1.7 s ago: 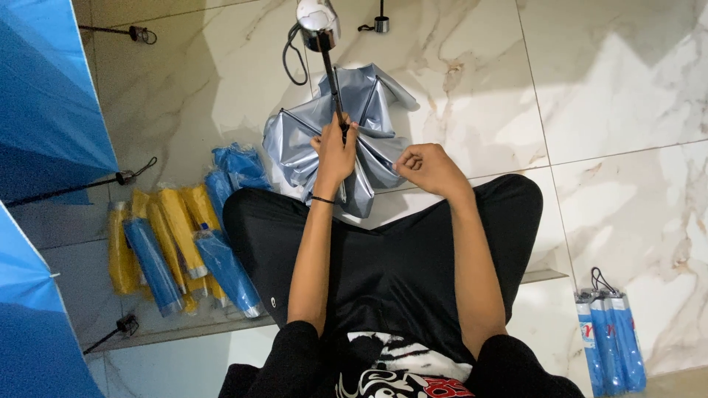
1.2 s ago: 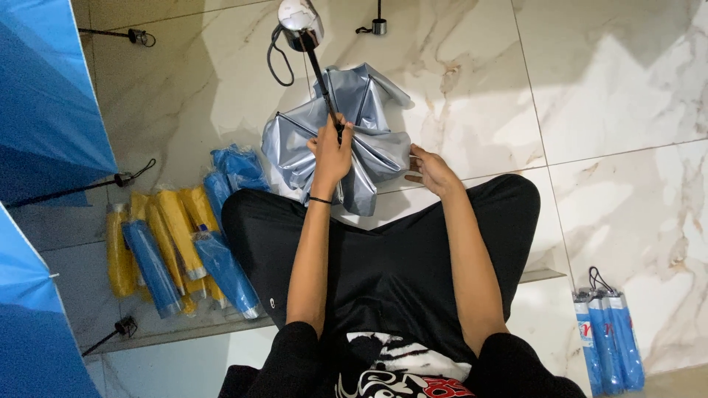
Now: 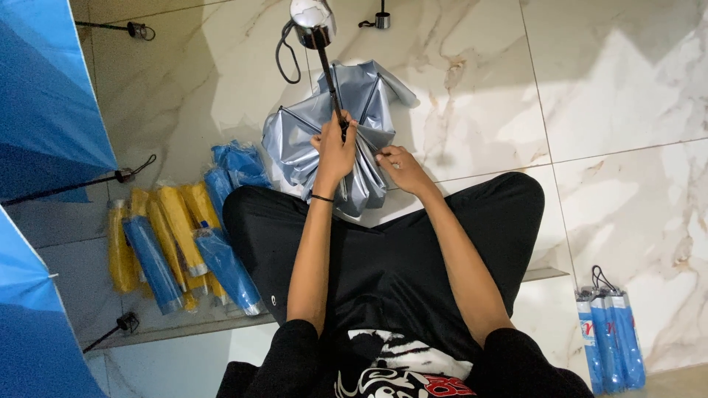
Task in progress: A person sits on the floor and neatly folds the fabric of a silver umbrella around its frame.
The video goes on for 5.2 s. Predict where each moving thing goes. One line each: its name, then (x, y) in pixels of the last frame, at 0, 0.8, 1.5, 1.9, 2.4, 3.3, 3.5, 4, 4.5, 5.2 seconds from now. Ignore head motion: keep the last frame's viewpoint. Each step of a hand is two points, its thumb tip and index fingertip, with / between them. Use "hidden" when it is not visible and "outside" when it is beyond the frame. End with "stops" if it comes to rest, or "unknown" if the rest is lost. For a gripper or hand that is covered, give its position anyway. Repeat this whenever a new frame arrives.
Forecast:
right hand: (378, 156)/(377, 169) (347, 184)/(362, 141) (357, 196)/(349, 147) (345, 196)/(340, 151) (387, 144)/(393, 147) (413, 129)/(419, 129) (402, 144)/(401, 136) (404, 142)/(404, 149) (399, 151)/(397, 153) (410, 155)/(410, 154)

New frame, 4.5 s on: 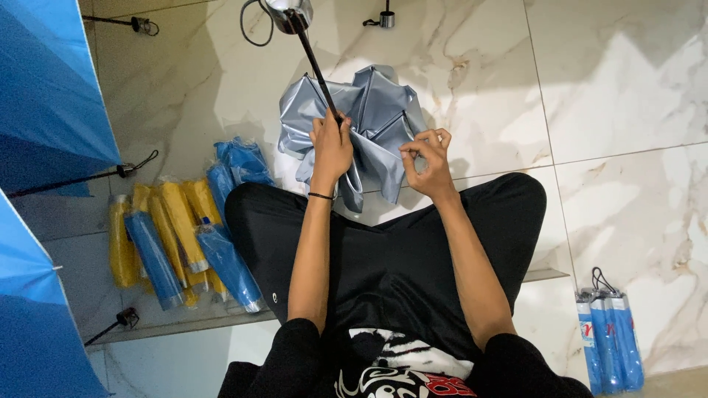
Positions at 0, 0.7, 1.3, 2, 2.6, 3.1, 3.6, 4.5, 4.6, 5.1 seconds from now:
left hand: (346, 120)/(347, 122) (348, 121)/(347, 122) (344, 121)/(346, 122) (360, 124)/(361, 128) (363, 126)/(366, 122) (355, 124)/(359, 123) (359, 125)/(363, 125) (354, 123)/(357, 123) stops
right hand: (403, 150)/(400, 152) (413, 153)/(413, 152) (418, 142)/(415, 142) (407, 128)/(415, 110) (374, 147)/(368, 124) (399, 155)/(396, 150) (407, 158)/(414, 157) (407, 156)/(410, 146) (411, 159)/(414, 153) (423, 159)/(427, 155)

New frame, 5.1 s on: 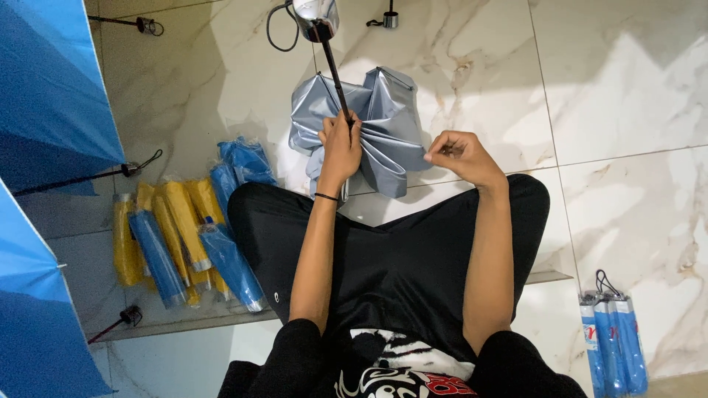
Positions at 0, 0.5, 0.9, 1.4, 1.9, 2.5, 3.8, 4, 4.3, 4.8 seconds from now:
left hand: (355, 123)/(358, 124) (362, 125)/(363, 127) (363, 125)/(362, 129) (359, 127)/(358, 128) (360, 124)/(357, 128) (359, 119)/(355, 130) (360, 120)/(357, 131) (362, 120)/(358, 131) (370, 122)/(364, 133) (376, 124)/(364, 132)
right hand: (425, 159)/(429, 155) (405, 151)/(396, 151) (364, 174)/(365, 162) (345, 177)/(354, 158) (341, 193)/(345, 173) (353, 200)/(352, 188) (409, 139)/(406, 131) (413, 137)/(412, 139) (425, 130)/(425, 132) (423, 134)/(419, 136)

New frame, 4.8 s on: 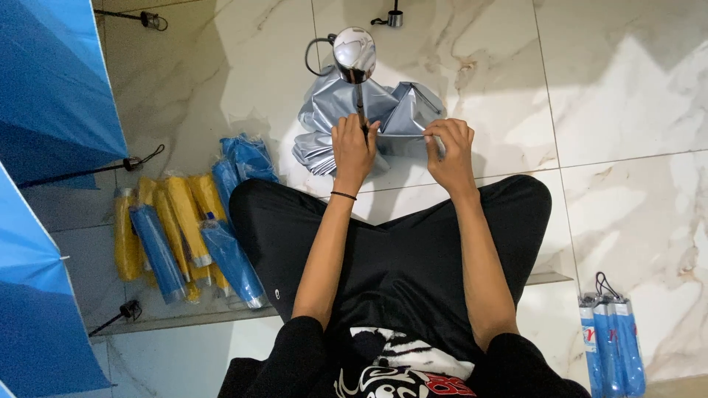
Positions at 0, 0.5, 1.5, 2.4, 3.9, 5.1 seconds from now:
right hand: (426, 134)/(423, 136) (416, 140)/(426, 138) (447, 119)/(450, 121) (447, 138)/(447, 133) (419, 128)/(436, 103) (420, 171)/(403, 147)

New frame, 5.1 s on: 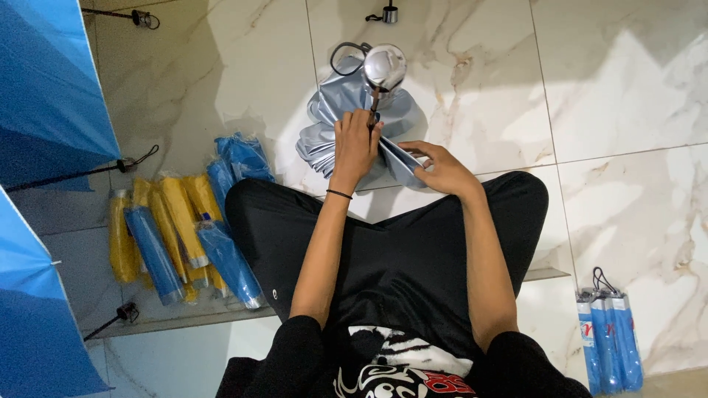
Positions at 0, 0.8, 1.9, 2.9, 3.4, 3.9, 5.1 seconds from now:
left hand: (381, 123)/(373, 127) (384, 127)/(375, 125) (393, 129)/(381, 141) (369, 130)/(365, 140) stops
right hand: (417, 169)/(399, 145) (376, 165)/(375, 137) (353, 175)/(357, 166) (360, 186)/(354, 187) (394, 144)/(394, 142) (433, 128)/(433, 131) (424, 147)/(428, 135)

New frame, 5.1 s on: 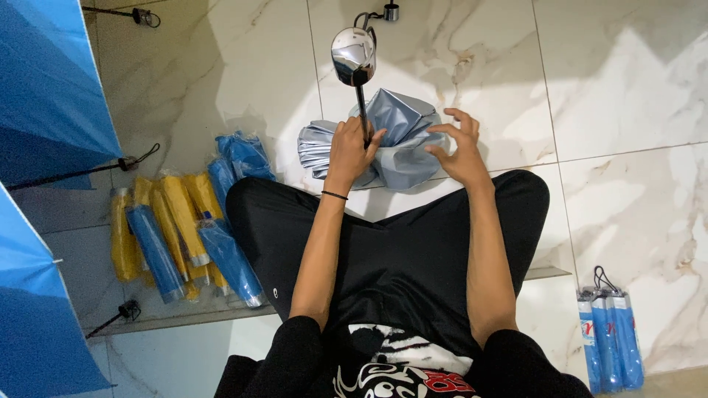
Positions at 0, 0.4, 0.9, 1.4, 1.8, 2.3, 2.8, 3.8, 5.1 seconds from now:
left hand: (386, 131)/(370, 138) (386, 130)/(370, 139) (386, 130)/(371, 138) (362, 118)/(354, 134) (360, 116)/(354, 132) (368, 118)/(361, 133) (366, 117)/(361, 131) (364, 117)/(361, 131) (370, 121)/(361, 133)
right hand: (424, 145)/(427, 133) (428, 140)/(429, 142) (445, 125)/(446, 116) (417, 142)/(417, 139) (422, 140)/(414, 140) (418, 142)/(412, 142) (428, 133)/(419, 131) (404, 146)/(410, 129) (405, 146)/(405, 157)

